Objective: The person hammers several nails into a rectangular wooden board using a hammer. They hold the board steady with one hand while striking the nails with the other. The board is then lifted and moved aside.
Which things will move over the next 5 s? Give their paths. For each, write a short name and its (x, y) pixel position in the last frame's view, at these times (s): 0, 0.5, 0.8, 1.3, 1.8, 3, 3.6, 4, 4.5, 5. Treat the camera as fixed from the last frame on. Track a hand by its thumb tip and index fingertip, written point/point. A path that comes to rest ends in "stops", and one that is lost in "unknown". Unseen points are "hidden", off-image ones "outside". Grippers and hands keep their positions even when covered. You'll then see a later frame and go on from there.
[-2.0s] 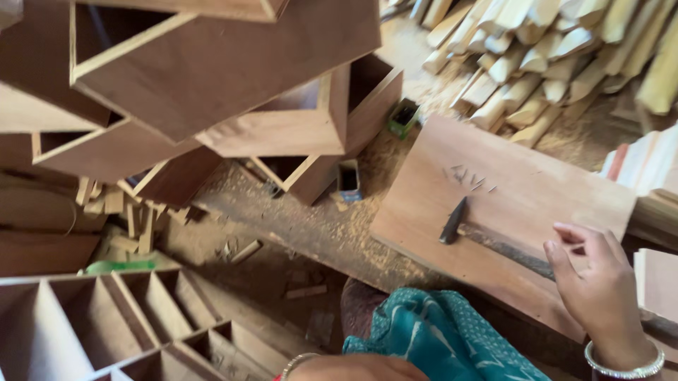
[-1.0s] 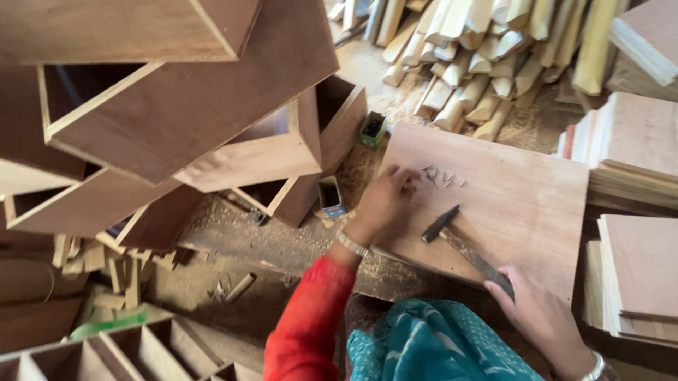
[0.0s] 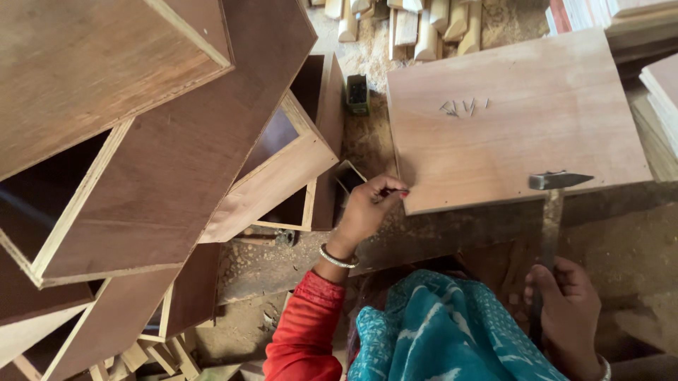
hammer with a long wooden handle: (551, 228) (514, 252) (506, 257) (499, 260) (453, 237) (423, 259) (420, 245) (456, 231) (445, 226) (460, 231)
left hand: (402, 194)/(404, 189) (400, 204)/(405, 197) (399, 205)/(404, 199) (400, 204)/(404, 200) (403, 204)/(406, 198) (420, 162)/(403, 174) (418, 157)/(414, 172) (418, 156)/(412, 172) (418, 158)/(411, 173) (417, 155)/(406, 172)
right hand: (539, 270)/(541, 261) (502, 292)/(505, 282) (496, 295)/(499, 286) (486, 297)/(492, 288) (458, 262)/(469, 247) (438, 282)/(448, 262) (426, 268)/(437, 250) (462, 256)/(471, 248) (461, 259)/(475, 261) (468, 254)/(473, 246)

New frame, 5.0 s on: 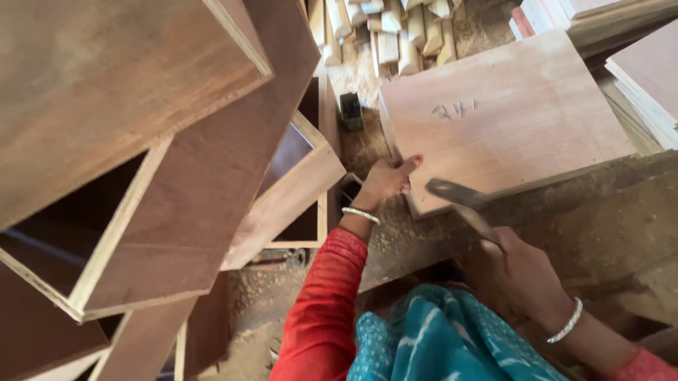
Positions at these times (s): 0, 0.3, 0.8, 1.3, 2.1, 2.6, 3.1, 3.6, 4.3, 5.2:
hammer with a long wooden handle: (475, 220) (461, 214) (477, 223) (483, 150) (525, 38) (572, 98) (586, 142) (635, 229) (579, 196) (607, 246)
rectangular plywood board on a box frame: (498, 123) (498, 123) (498, 123) (496, 121) (485, 136) (494, 147) (492, 140) (482, 136) stops
left hand: (418, 155)/(409, 174) (418, 154)/(412, 171) (418, 156)/(411, 175) (411, 159)/(406, 176) (430, 218)/(389, 213) (402, 149)/(373, 151) (411, 67)/(400, 63) (499, 98)/(499, 97) (360, 134)/(359, 129) (477, 89)/(480, 84)
right hand: (487, 242)/(488, 234) (485, 243)/(498, 246) (488, 244)/(492, 236) (496, 175)/(509, 179) (530, 64)/(547, 60) (582, 113)/(598, 106) (588, 165)/(604, 169) (602, 244)/(618, 235) (550, 211)/(553, 215) (587, 259)/(588, 246)

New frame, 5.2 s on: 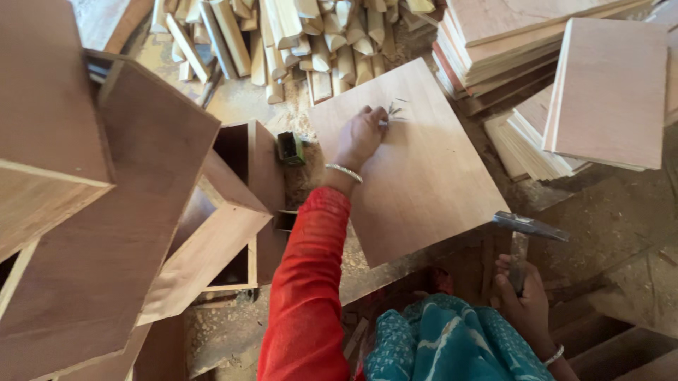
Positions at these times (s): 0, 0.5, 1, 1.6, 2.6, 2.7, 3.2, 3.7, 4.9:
hammer with a long wooden handle: (518, 259) (505, 228) (517, 220) (491, 214) (526, 248) (525, 248) (514, 244) (502, 240) (524, 173)
small metal nail: hidden hidden hidden (400, 191) (428, 223) stops
left hand: (384, 124)/(386, 119) (383, 146)/(380, 138) (375, 146)/(368, 144) (402, 202)/(399, 193) (436, 233)/(430, 227) (436, 233)/(431, 227) (436, 233)/(432, 226) (436, 231)/(432, 224) (358, 238)/(339, 226)
right hand: (501, 275)/(503, 260) (491, 246)/(488, 242) (505, 242)/(503, 239) (480, 231)/(479, 227) (519, 267)/(518, 268) (518, 267)/(517, 269) (516, 265)/(510, 263) (514, 256)/(510, 245) (498, 200)/(508, 197)

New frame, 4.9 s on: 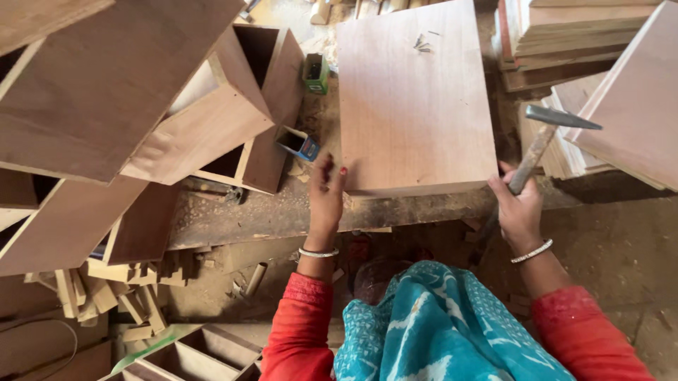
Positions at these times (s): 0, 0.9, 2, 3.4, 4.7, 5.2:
hammer with a long wooden handle: (530, 161) (535, 167) (462, 196) (484, 200) (510, 258) (521, 262)
left hand: (343, 170)/(330, 155) (402, 184)/(389, 152) (418, 189)/(420, 152) (419, 187)/(421, 151) (429, 45)/(428, 45) (449, 117)/(456, 95)
right hand: (492, 181)/(503, 181) (494, 179)/(508, 184) (473, 213)/(491, 210) (480, 219)/(500, 217) (511, 261)/(505, 268) (513, 274)/(502, 285)

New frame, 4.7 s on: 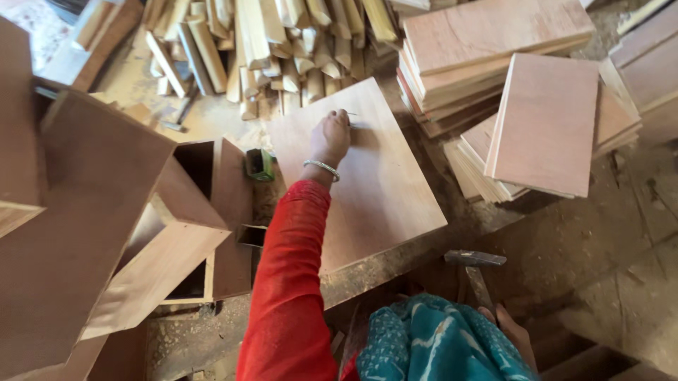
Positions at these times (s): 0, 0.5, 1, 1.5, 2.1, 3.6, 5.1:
hammer with a long wooden handle: (481, 292) (490, 297) (495, 299) (496, 303) (486, 290) (479, 250) (477, 248)
small metal nail: hidden (382, 174) (429, 227) (428, 229) (429, 229) (426, 227) hidden
left hand: (344, 124)/(343, 123) (382, 182)/(381, 163) (425, 231)/(427, 227) (422, 233)/(425, 229) (426, 233)/(427, 229) (418, 239)/(412, 209) (423, 240)/(418, 211)
right hand: (483, 297)/(481, 302) (488, 313)/(483, 324) (495, 320)/(491, 326) (496, 322)/(493, 333) (488, 308)/(493, 319) (496, 265)/(506, 253) (489, 264)/(499, 251)

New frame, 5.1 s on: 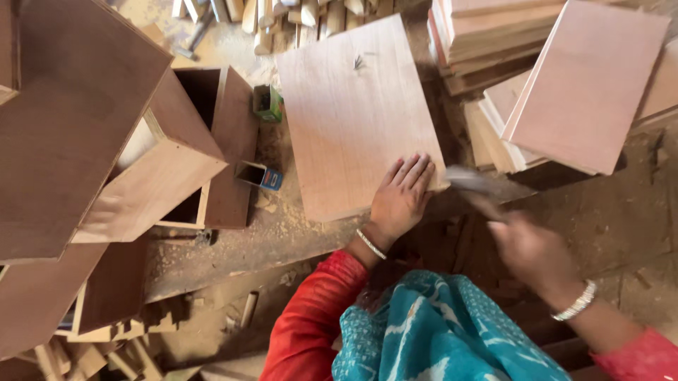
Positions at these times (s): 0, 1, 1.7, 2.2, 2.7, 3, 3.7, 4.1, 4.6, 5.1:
hammer with a long wooden handle: (487, 206) (482, 209) (496, 210) (480, 189) (436, 195) (431, 190) (397, 77) (380, 34) (377, 43) (393, 168)
rectangular plywood board on a box frame: (360, 116) (360, 116) (360, 116) (383, 123) (391, 128) (376, 142) (343, 128) (349, 120) (362, 111) (354, 123)
left hand: (431, 190)/(430, 160) (435, 191)/(436, 160) (344, 173)/(308, 153) (377, 198)/(325, 173) (313, 81)/(303, 75) (287, 122)/(274, 113) (275, 190)/(266, 190) (324, 214)/(312, 217) (300, 191)/(298, 188) (280, 159)/(262, 152)
right hand: (497, 223)/(511, 211) (493, 229)/(507, 229) (491, 231)/(500, 237) (463, 208)/(467, 220) (432, 216)/(438, 207) (428, 211)/(433, 197) (397, 95)/(420, 97) (383, 53)/(402, 53) (382, 66)/(400, 64) (388, 190)/(396, 179)

